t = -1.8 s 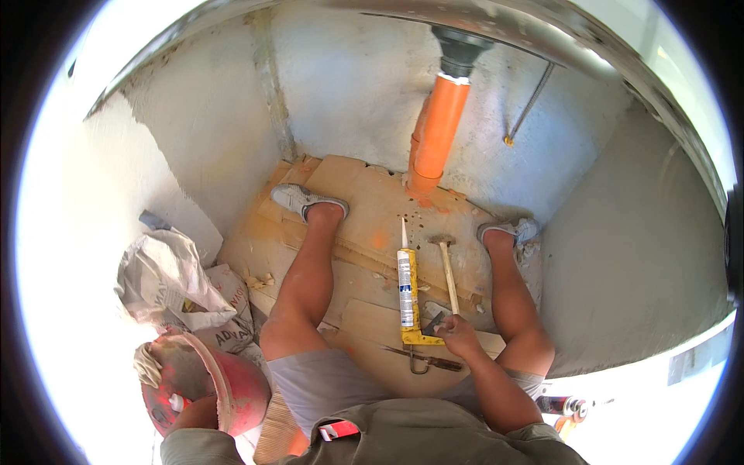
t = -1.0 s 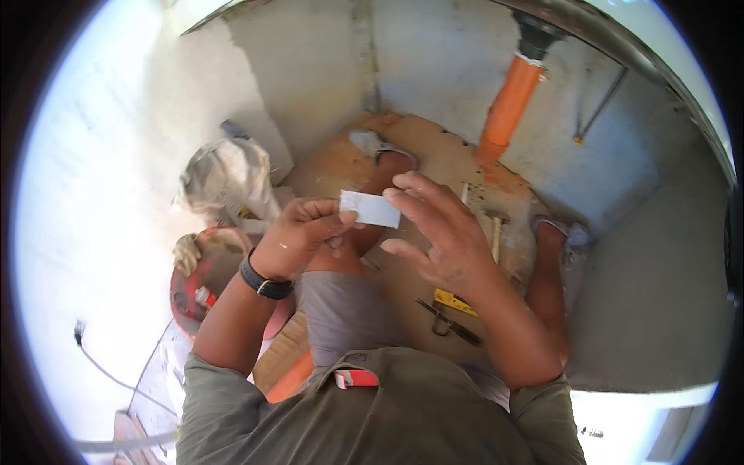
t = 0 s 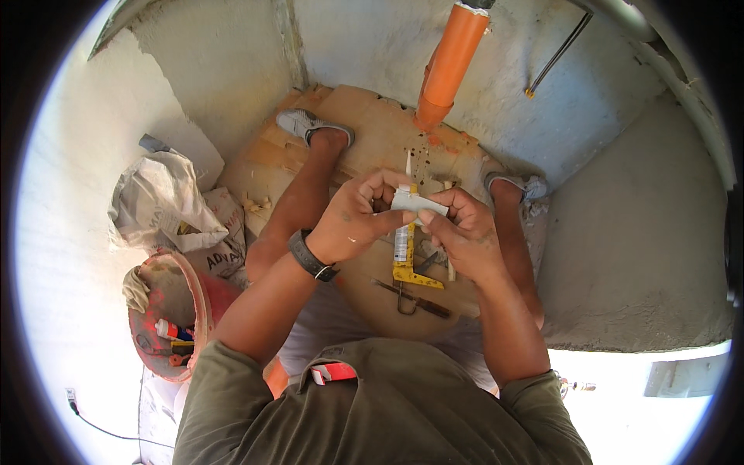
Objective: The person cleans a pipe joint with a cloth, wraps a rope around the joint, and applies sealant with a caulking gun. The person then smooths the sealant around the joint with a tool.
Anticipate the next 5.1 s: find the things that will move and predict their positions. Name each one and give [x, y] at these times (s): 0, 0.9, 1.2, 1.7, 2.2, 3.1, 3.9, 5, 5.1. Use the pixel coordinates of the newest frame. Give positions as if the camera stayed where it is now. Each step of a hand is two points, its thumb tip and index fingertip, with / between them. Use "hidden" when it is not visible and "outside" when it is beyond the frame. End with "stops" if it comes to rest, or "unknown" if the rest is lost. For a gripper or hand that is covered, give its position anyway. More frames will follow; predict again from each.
small white plastic card: [420, 205] [423, 211] [442, 211] [476, 77] outside [481, 1] [478, 5] [487, 13] [487, 13]
left hand: [411, 205]/[410, 193] [410, 220]/[405, 221] [418, 203]/[415, 209] [354, 187]/[355, 185] [354, 190]/[354, 188] [360, 198]/[358, 195] [365, 204]/[359, 199] stops
right hand: [423, 215]/[425, 210] [439, 214]/[430, 211] [467, 195]/[449, 200] [525, 14]/[522, 9] [510, 4]/outside outside outside [495, 4]/[494, 6] [497, 5]/[497, 7]

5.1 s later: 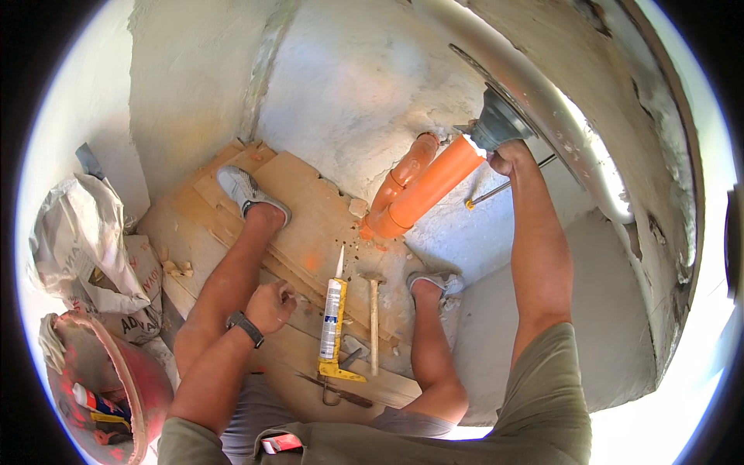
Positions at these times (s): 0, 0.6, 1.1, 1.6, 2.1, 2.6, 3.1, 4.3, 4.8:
small white plastic card: [465, 129] [470, 137] [474, 144] [471, 142] [469, 146] [473, 148] [477, 151] hidden hidden
left hand: [294, 300]/[289, 295] [287, 298]/[285, 291] [283, 299]/[277, 291] [281, 300]/[274, 293] [262, 269]/[262, 265] [215, 261]/[211, 253] [215, 263]/[209, 258] [210, 260]/[204, 254] [210, 260]/[203, 254]
right hand: [478, 123]/[477, 125] [479, 139]/[478, 143] [481, 137]/[475, 137] [478, 144]/[472, 139] [475, 146]/[474, 146] [478, 152]/[477, 155] [483, 164]/[483, 165] [445, 118]/[443, 123] [473, 142]/[470, 142]

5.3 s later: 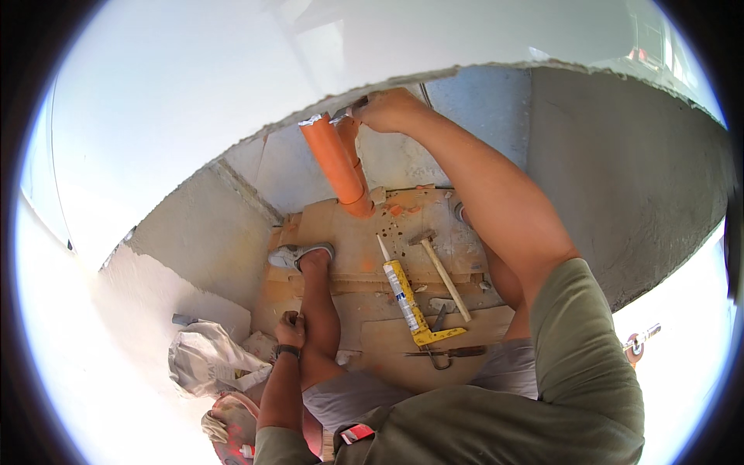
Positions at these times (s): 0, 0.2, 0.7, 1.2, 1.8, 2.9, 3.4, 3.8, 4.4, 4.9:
small white plastic card: [344, 113] [342, 113] [336, 115] [342, 110] hidden hidden [342, 109] [331, 114] [294, 125] [299, 127]
right hand: [352, 112]/[360, 106] [347, 109]/[351, 99] [336, 113]/[345, 108] [350, 113]/[357, 107] [342, 107]/[348, 103] [332, 107]/[341, 98] [341, 111]/[354, 104] [342, 119]/[352, 111] [301, 131]/[311, 117] [300, 132]/[314, 120]

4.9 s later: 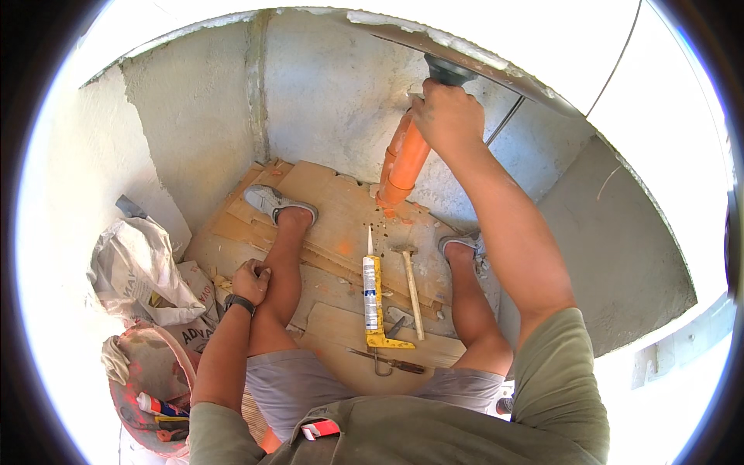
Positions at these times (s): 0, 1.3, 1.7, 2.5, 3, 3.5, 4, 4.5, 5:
small white plastic card: [415, 96] [461, 109] [457, 109] [451, 108] hidden hidden hidden hidden [451, 129]
right hand: [416, 102]/[428, 102] [463, 110]/[469, 113] [463, 113]/[468, 116] [459, 117]/[463, 117] [461, 114]/[466, 105] [459, 105]/[462, 99] [450, 109]/[449, 102] [460, 114]/[454, 112] [459, 133]/[453, 129]

